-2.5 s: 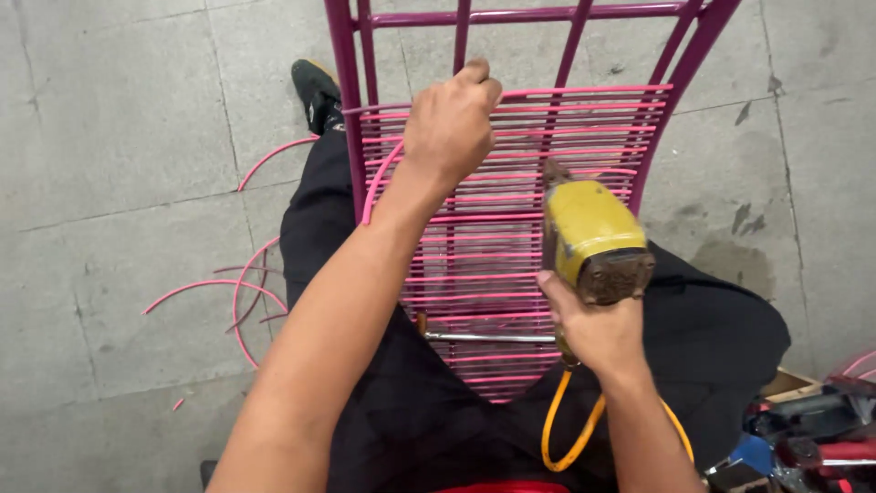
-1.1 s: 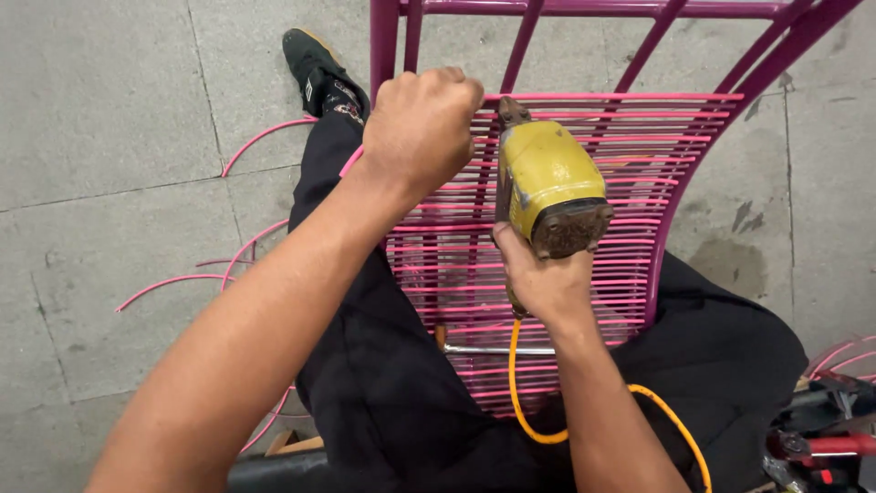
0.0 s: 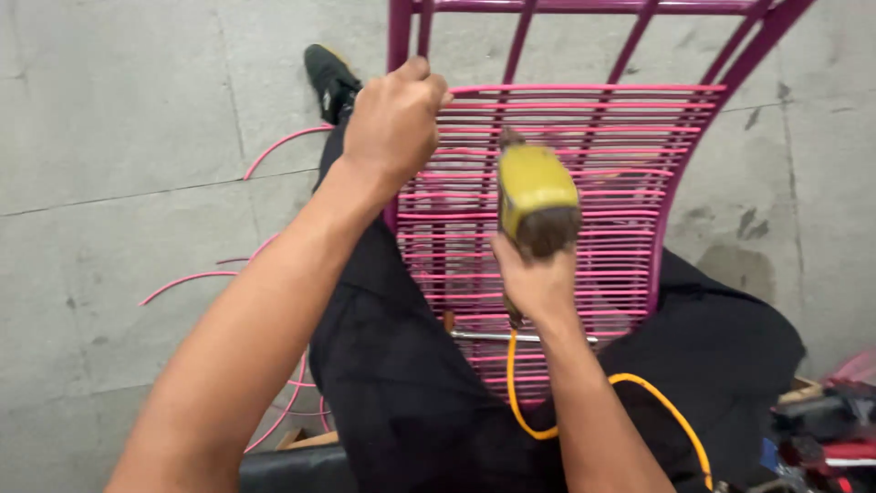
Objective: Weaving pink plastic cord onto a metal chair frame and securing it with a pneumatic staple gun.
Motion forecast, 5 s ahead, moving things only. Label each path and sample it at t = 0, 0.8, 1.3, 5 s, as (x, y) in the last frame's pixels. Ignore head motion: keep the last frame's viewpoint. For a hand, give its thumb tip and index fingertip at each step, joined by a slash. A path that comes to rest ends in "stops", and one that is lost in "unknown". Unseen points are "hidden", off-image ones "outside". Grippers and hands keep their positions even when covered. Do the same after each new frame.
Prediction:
yellow pneumatic staple gun: (535, 200) (492, 178) (481, 177) hidden
pink plastic cord: (534, 89) (546, 102) (540, 104) hidden
left hand: (430, 107)/(440, 105) (413, 106)/(404, 108) (409, 110)/(401, 109) (237, 245)/(237, 253)
right hand: (496, 240)/(510, 218) (456, 221)/(460, 227) (446, 221)/(452, 221) unknown

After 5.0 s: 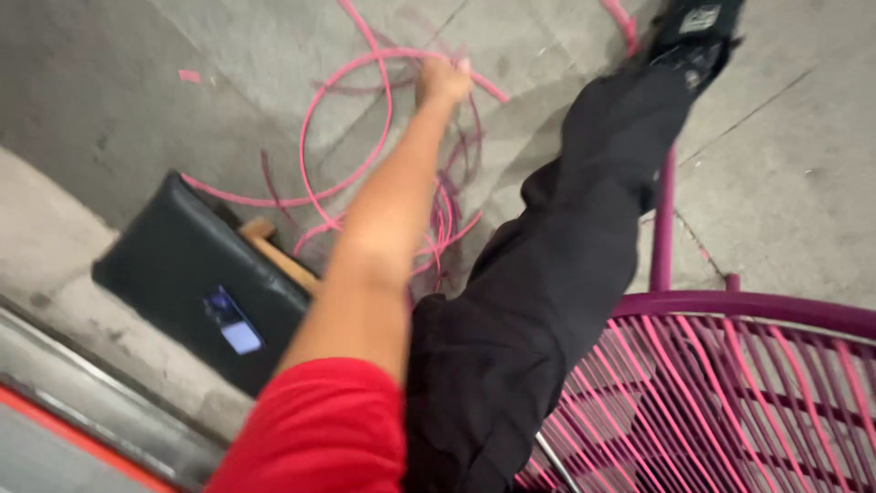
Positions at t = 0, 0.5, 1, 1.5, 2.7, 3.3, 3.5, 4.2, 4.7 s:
purple plastic cord: (468, 110) (580, 335) outside outside outside outside outside outside outside
left hand: (464, 65)/(449, 70) (541, 356)/(574, 330) outside outside outside outside outside outside outside

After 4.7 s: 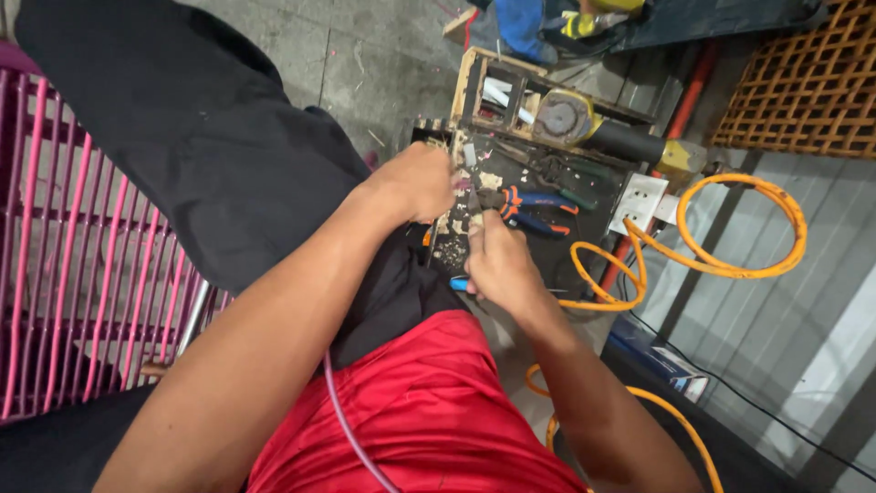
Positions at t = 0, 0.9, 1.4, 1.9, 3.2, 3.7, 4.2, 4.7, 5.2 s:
purple plastic cord: (328, 363) (354, 331) (349, 333) (351, 336) (287, 307) outside outside outside outside
wooden-handled knife: (475, 214) (474, 191) (480, 174) (479, 169) (433, 296) hidden hidden hidden hidden
left hand: (449, 190)/(446, 185) (458, 149)/(456, 147) (449, 157)/(459, 151) (451, 158)/(457, 150) (354, 113)/(364, 93) outside unknown
right hand: (473, 227)/(472, 235) (482, 206)/(485, 198) (481, 187)/(491, 186) (482, 177)/(494, 179) (418, 232)/(423, 215) outside outside outside outside

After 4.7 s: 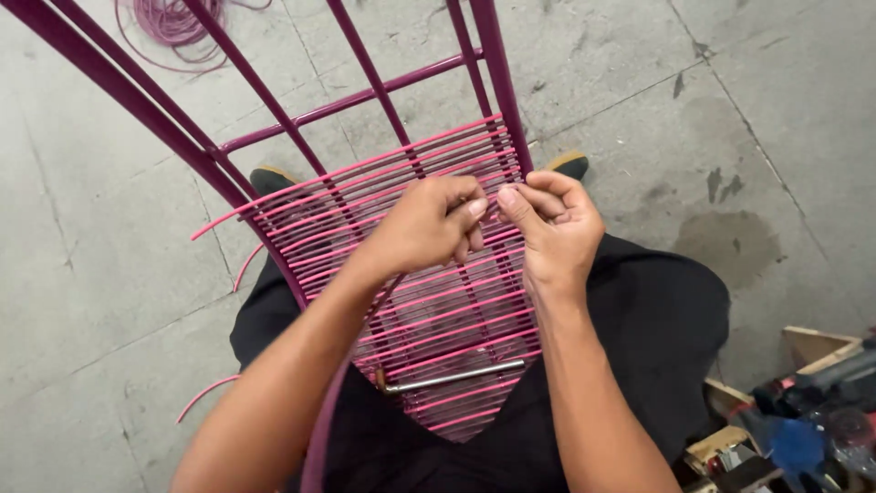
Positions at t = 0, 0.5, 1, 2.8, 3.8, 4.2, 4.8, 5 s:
purple plastic cord: (370, 318) (348, 312) (307, 301) (345, 249) (339, 256) (337, 250) (330, 253) (330, 235)
left hand: (483, 201)/(482, 219) (531, 316)/(542, 301) (489, 198)/(480, 207) (457, 136)/(458, 130) (463, 137)/(453, 133) (463, 139)/(453, 135) (469, 130)/(456, 127) (455, 129)/(450, 121)
right hand: (510, 192)/(531, 176) (524, 172)/(548, 169) (503, 188)/(537, 158) unknown

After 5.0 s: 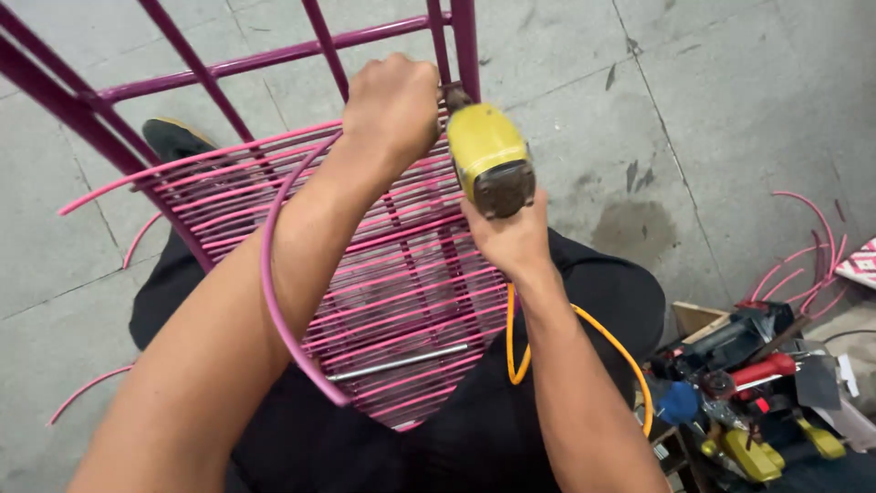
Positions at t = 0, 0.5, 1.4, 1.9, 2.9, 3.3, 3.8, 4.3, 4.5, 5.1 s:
yellow pneumatic staple gun: (490, 157) (479, 207) (431, 198) (436, 192) (394, 232) (354, 211) (342, 213) (332, 203) (355, 201) (296, 219)
purple plastic cord: (274, 212) (265, 160) (285, 165) (285, 161) (290, 133) (267, 143) (261, 146) (265, 133) (266, 129) (283, 130)
left hand: (430, 102)/(425, 92) (360, 121)/(363, 120) (348, 136)/(345, 123) (346, 136)/(348, 116) (264, 140)/(256, 134) (230, 157)/(233, 143) (231, 162)/(228, 147) unknown
right hand: (465, 201)/(475, 179) (446, 248)/(462, 220) (396, 241)/(407, 217) (402, 239)/(406, 242) (363, 274)/(362, 281) (318, 261)/(329, 251) (304, 263)/(308, 229) (306, 255)/(325, 220) (320, 255)/(331, 247) (266, 268)/(273, 266)

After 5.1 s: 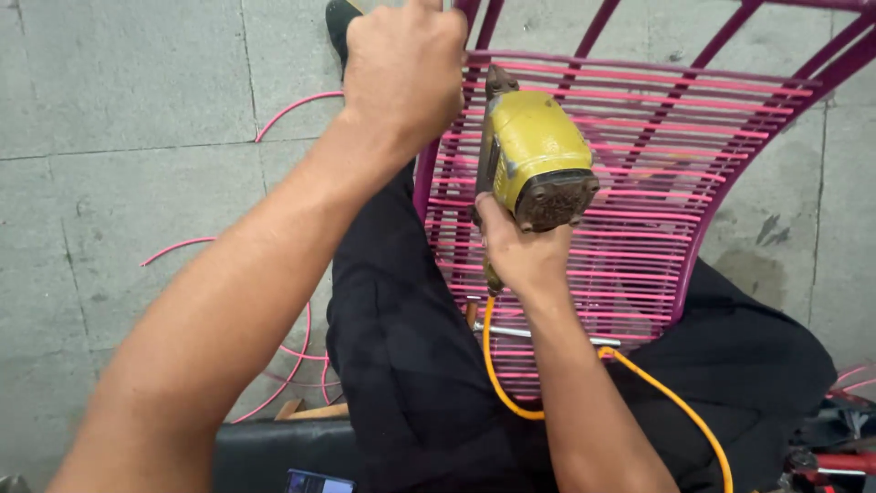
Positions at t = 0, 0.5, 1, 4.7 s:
yellow pneumatic staple gun: (537, 159) (525, 155) (521, 150) hidden
right hand: (482, 198)/(490, 198) (473, 195)/(483, 187) (472, 188)/(490, 165) outside

